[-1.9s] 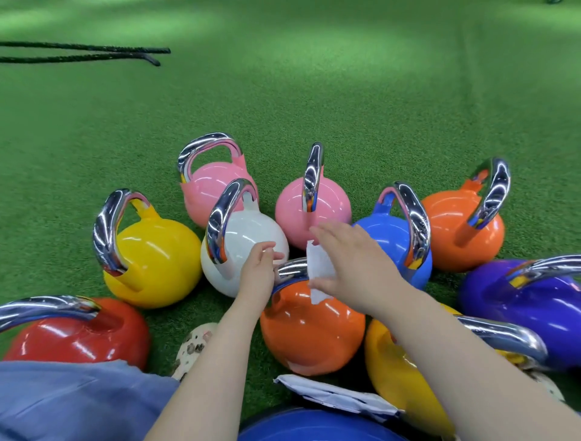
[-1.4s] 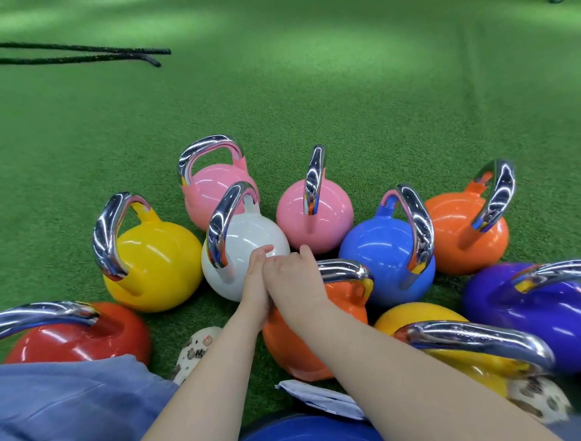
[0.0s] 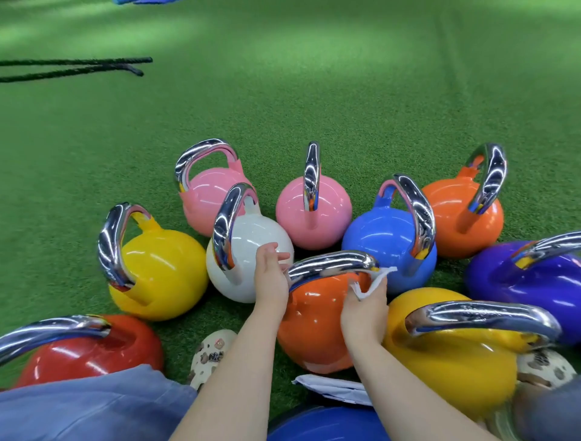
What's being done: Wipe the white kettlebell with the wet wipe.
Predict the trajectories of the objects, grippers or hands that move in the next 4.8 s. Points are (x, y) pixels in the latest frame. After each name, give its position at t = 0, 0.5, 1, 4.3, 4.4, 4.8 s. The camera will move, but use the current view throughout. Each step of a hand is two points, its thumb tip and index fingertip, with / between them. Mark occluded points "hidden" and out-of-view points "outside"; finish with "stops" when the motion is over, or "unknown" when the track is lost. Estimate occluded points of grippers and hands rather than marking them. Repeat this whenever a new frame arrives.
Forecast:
white wet wipe: (370, 285) (264, 300) (243, 232) (225, 254) (227, 259) (233, 241)
left hand: (270, 246)/(279, 241) (252, 215)/(257, 215) (216, 207)/(216, 210) unknown
right hand: (354, 279)/(385, 262) (274, 300)/(264, 287) (241, 226)/(237, 220) (223, 255)/(223, 248) (224, 260)/(224, 248) (232, 228)/(243, 209)

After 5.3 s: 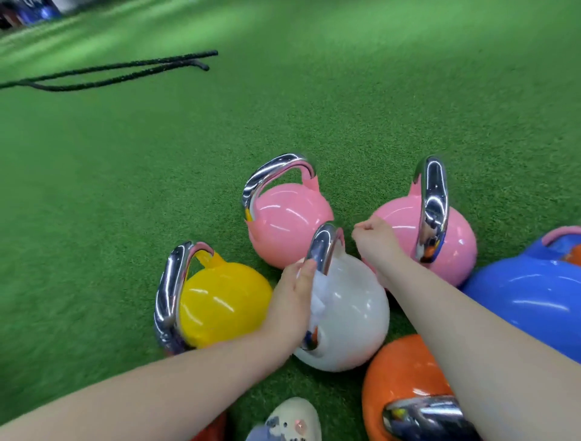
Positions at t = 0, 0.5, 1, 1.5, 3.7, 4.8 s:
white wet wipe: (317, 294) (320, 259) (330, 245) (328, 266) (341, 250) (322, 233)
left hand: (310, 257)/(317, 269) (313, 222)/(319, 250) (322, 218)/(334, 245) (323, 224)/(307, 220) (320, 244)/(320, 248) (317, 226)/(338, 216)
right hand: (358, 236)/(355, 233) (347, 241)/(353, 238) (344, 221)/(335, 215) (357, 214)/(345, 209) (368, 249)/(355, 239) (340, 217)/(321, 216)

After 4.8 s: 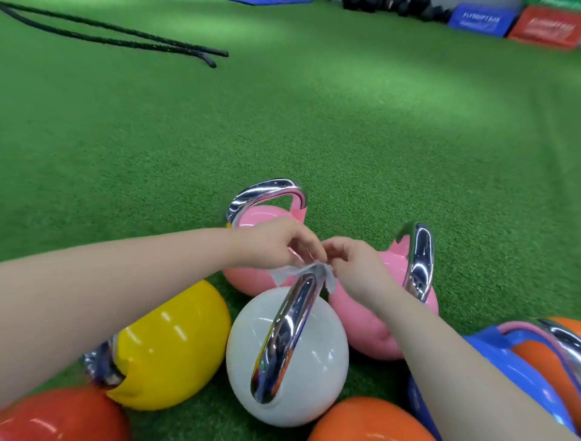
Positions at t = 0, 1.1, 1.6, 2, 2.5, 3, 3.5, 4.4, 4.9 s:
white wet wipe: (307, 273) (304, 264) (323, 289) (323, 292) (314, 274) (324, 263) (315, 266) (299, 270) (290, 304)
left hand: (304, 265)/(329, 261) (296, 296)/(304, 279) (292, 337)/(320, 298) (294, 337)/(322, 302) (294, 338)/(300, 279) (295, 333)/(310, 256) (295, 334)/(328, 251) (271, 258)/(282, 253) (263, 269)/(272, 275)
right hand: (328, 260)/(309, 254) (303, 289)/(291, 269) (300, 295)/(308, 303) (300, 295)/(299, 295) (309, 292)/(304, 258) (387, 289)/(372, 252) (315, 257)/(308, 283) (304, 260)/(293, 268) (290, 271)/(272, 286)

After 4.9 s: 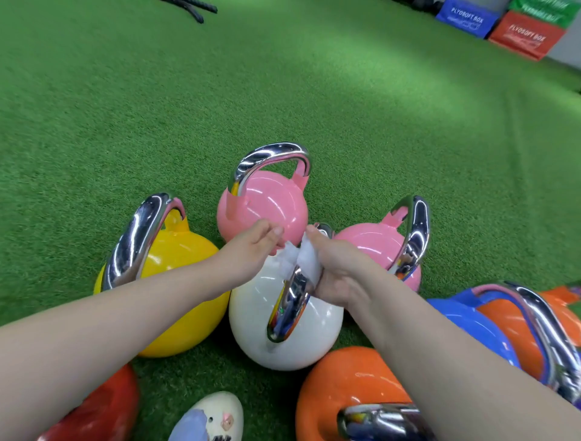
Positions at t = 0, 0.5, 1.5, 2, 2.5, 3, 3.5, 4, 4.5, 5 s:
white wet wipe: (301, 259) (305, 244) (291, 275) (274, 317) (289, 313) (279, 323) (276, 345) (277, 344) (272, 342) (278, 344)
left hand: (279, 224)/(286, 232) (268, 228)/(275, 236) (296, 243)/(301, 290) (292, 331)/(284, 339) (303, 349)/(286, 325) (283, 321)/(259, 330) (261, 340)/(256, 336) (269, 300)/(264, 296) (247, 315)/(248, 311) (247, 348)/(249, 337)
right hand: (303, 229)/(286, 242) (315, 213)/(296, 240) (299, 244)/(304, 267) (266, 322)/(275, 321) (297, 319)/(281, 287) (281, 322)/(287, 305) (273, 352)/(282, 330) (267, 348)/(278, 322) (254, 333)/(280, 332) (255, 328)/(274, 338)

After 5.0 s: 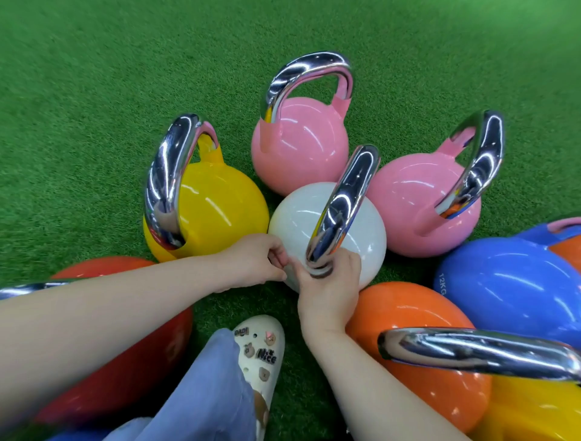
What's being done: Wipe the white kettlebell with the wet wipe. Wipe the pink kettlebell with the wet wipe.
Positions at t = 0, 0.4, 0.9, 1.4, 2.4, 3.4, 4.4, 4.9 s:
white wet wipe: (316, 271) (336, 243) (339, 197) (362, 154) (321, 23) (315, 68) (328, 64) (329, 149)
left hand: (286, 274)/(287, 264) (300, 256)/(301, 245) (314, 214)/(317, 202) (323, 195)/(326, 182) outside/(308, 16) (316, 60)/(315, 68) (323, 58)/(316, 74) (331, 147)/(323, 127)
right hand: (293, 256)/(312, 264) (299, 224)/(321, 245) (330, 166)/(346, 186) (353, 129)/(355, 153) (323, 5)/(318, 20) (325, 37)/(327, 28) (346, 71)/(332, 85) (354, 102)/(333, 124)

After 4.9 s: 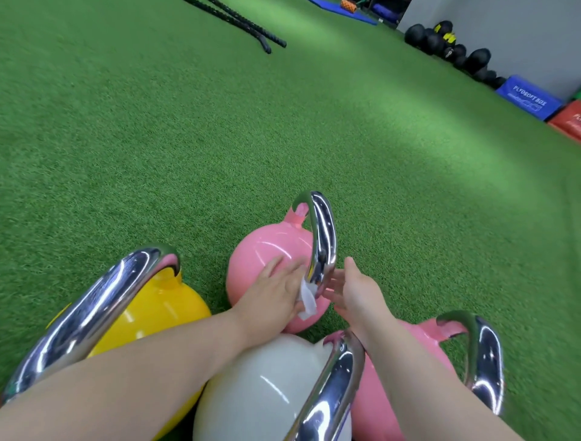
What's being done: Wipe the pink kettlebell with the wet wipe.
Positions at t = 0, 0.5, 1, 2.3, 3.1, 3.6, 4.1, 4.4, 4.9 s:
white wet wipe: (308, 298) (299, 309) (312, 301) (328, 229) (328, 227) (324, 193) (297, 223) (293, 223) (310, 219)
left hand: (310, 301)/(307, 268) (277, 331)/(302, 278) (328, 296)/(318, 263) (333, 199)/(326, 213) (320, 223)/(327, 243) (316, 206)/(325, 207) (306, 213)/(336, 185) (310, 219)/(326, 212) (308, 214)/(322, 220)
right hand: (345, 259)/(318, 278) (331, 273)/(316, 281) (336, 268)/(326, 279) (338, 252)/(332, 224) (336, 255)/(324, 229) (313, 197)/(312, 211) (304, 200)/(307, 200) (291, 229)/(324, 219) (327, 248)/(339, 239)

